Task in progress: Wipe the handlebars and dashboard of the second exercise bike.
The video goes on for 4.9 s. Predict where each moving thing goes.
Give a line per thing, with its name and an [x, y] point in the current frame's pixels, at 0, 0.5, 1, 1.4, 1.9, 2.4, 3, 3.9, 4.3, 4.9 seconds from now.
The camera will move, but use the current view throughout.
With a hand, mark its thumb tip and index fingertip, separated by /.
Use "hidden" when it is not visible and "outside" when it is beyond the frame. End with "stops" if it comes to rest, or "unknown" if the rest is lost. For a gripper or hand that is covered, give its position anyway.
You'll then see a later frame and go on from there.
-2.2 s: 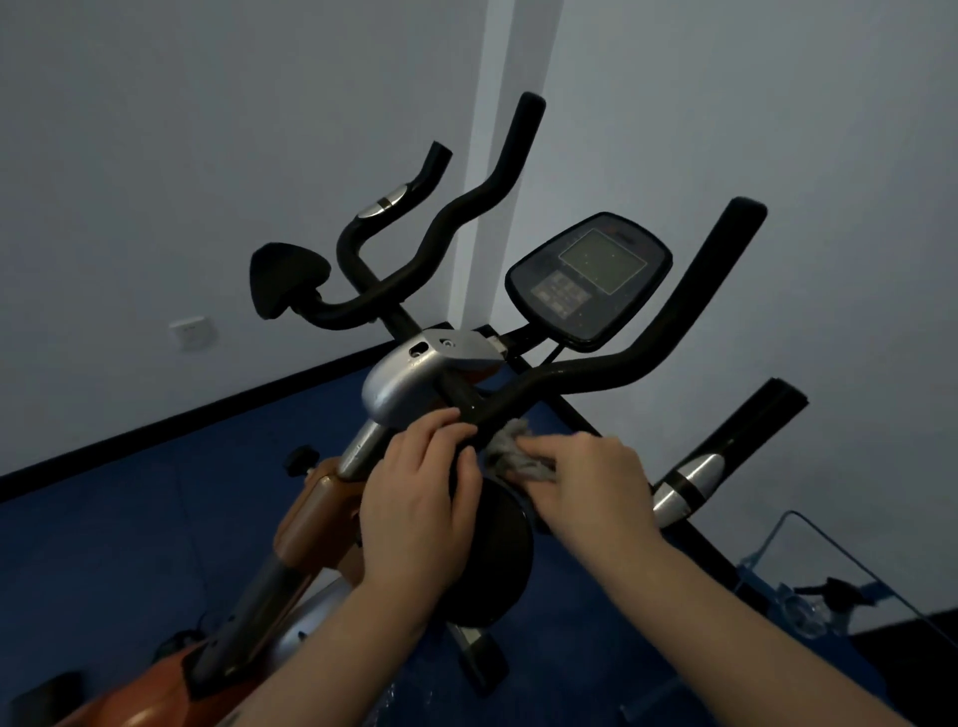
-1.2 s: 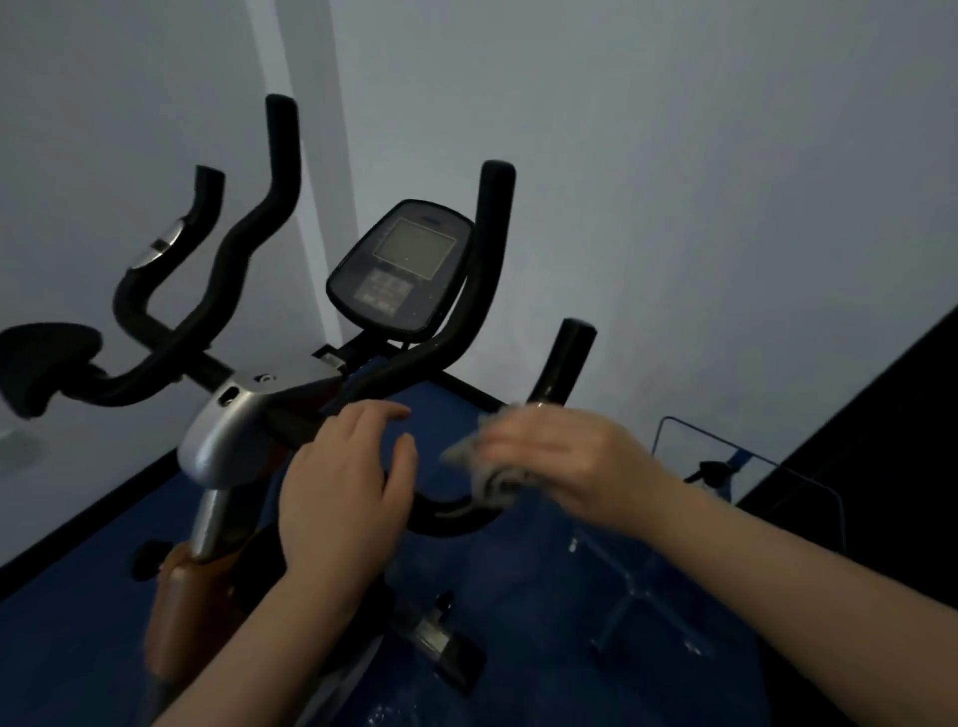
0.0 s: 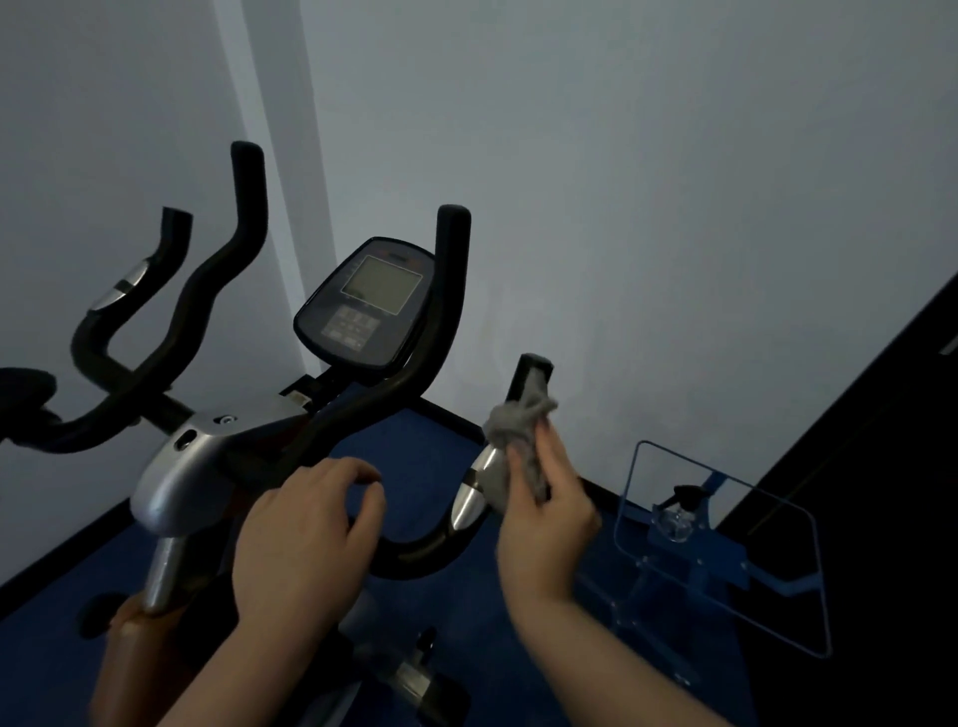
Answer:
grey cleaning rag: [516, 435] [469, 490] [321, 514] [326, 517] [244, 555] [250, 482] [400, 377] [477, 253] [448, 299] [443, 304]
left hand: [374, 484]/[379, 481] [325, 494]/[345, 475] [236, 546]/[242, 520] [224, 544]/[225, 522] [172, 570]/[183, 568] [203, 555]/[216, 523] [279, 488]/[281, 440] [390, 404]/[398, 361] stops
right hand: [508, 443]/[543, 403] [380, 534]/[365, 511] [348, 530]/[310, 476] [332, 522]/[299, 498] [235, 547]/[186, 576] [301, 485]/[253, 490] [413, 374]/[379, 359] [476, 220]/[464, 217] [453, 269]/[452, 285] [448, 277]/[435, 287]

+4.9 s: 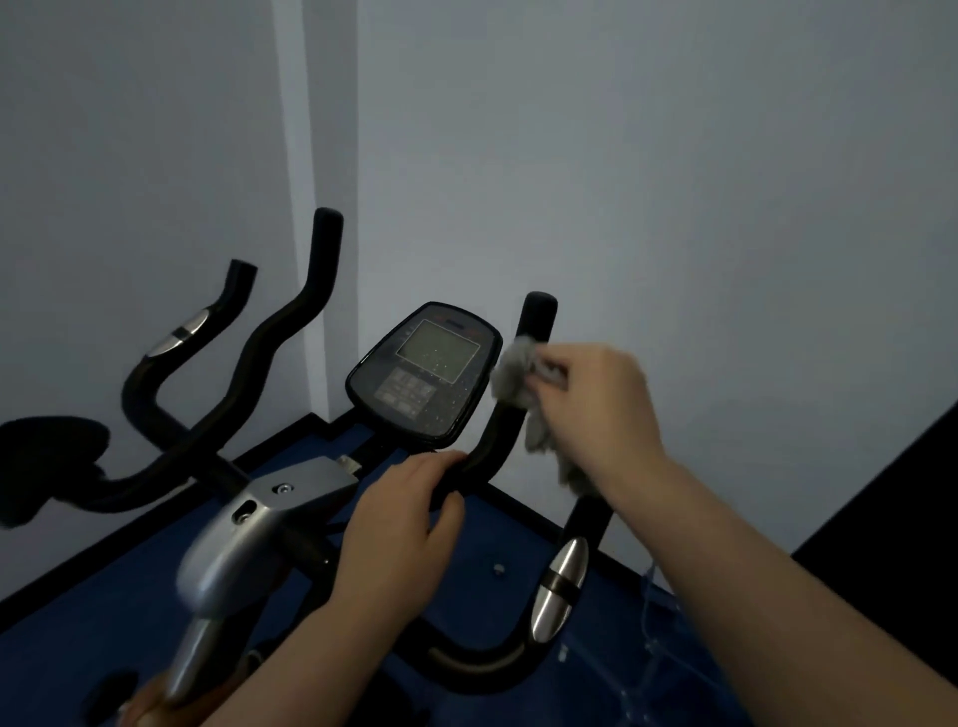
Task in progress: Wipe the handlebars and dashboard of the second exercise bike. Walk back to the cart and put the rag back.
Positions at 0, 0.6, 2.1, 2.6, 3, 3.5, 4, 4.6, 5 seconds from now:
grey cleaning rag: [528, 391] [518, 437] [367, 584] [310, 545] [324, 538] [302, 528] [498, 523] outside outside
left hand: [459, 490]/[468, 448] [384, 544]/[390, 512] [233, 692]/[266, 649] [253, 674]/[288, 631] [257, 674]/[292, 633] [265, 665]/[298, 620] [412, 556]/[423, 526] outside/[932, 708] outside
right hand: [536, 365]/[522, 374] [493, 405]/[490, 390] [333, 565]/[312, 556] [300, 561]/[279, 559] [313, 554]/[297, 554] [286, 528]/[278, 535] [474, 530]/[477, 498] outside outside

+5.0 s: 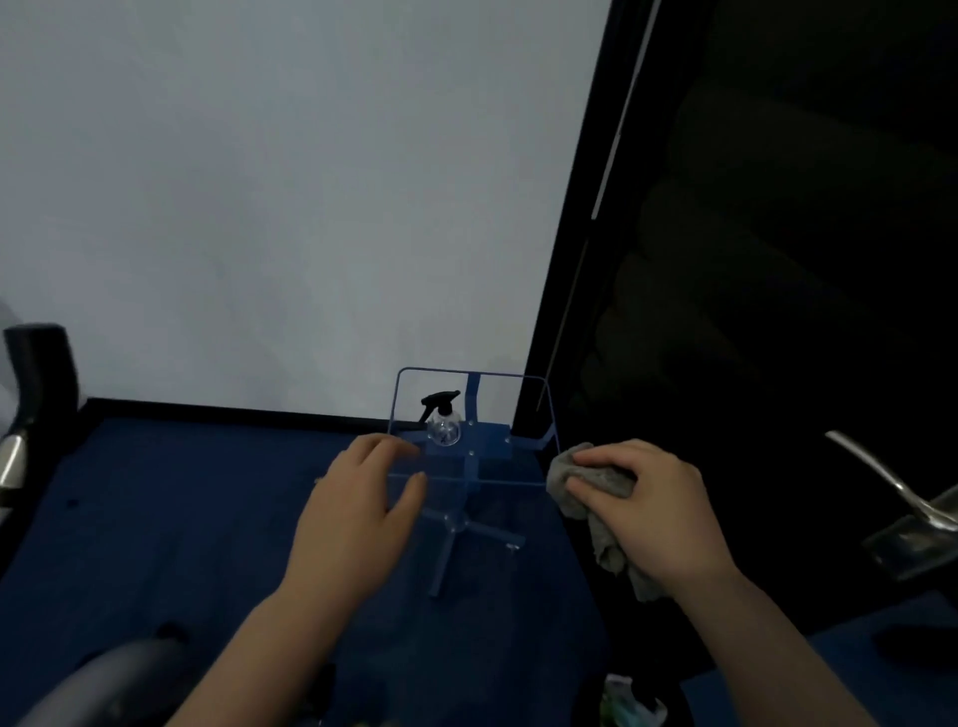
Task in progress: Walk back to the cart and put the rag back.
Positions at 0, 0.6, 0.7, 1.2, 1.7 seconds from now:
grey cleaning rag: [590, 501] [528, 415] [527, 421] [494, 428] [486, 425]
left hand: [422, 469]/[423, 452] [447, 377]/[447, 372] [453, 380]/[452, 378] [432, 431]/[432, 430] [418, 418]/[419, 415]
right hand: [570, 482]/[565, 459] [519, 397]/[519, 389] [520, 401]/[522, 395] [492, 416]/[493, 412] [488, 421]/[489, 413]

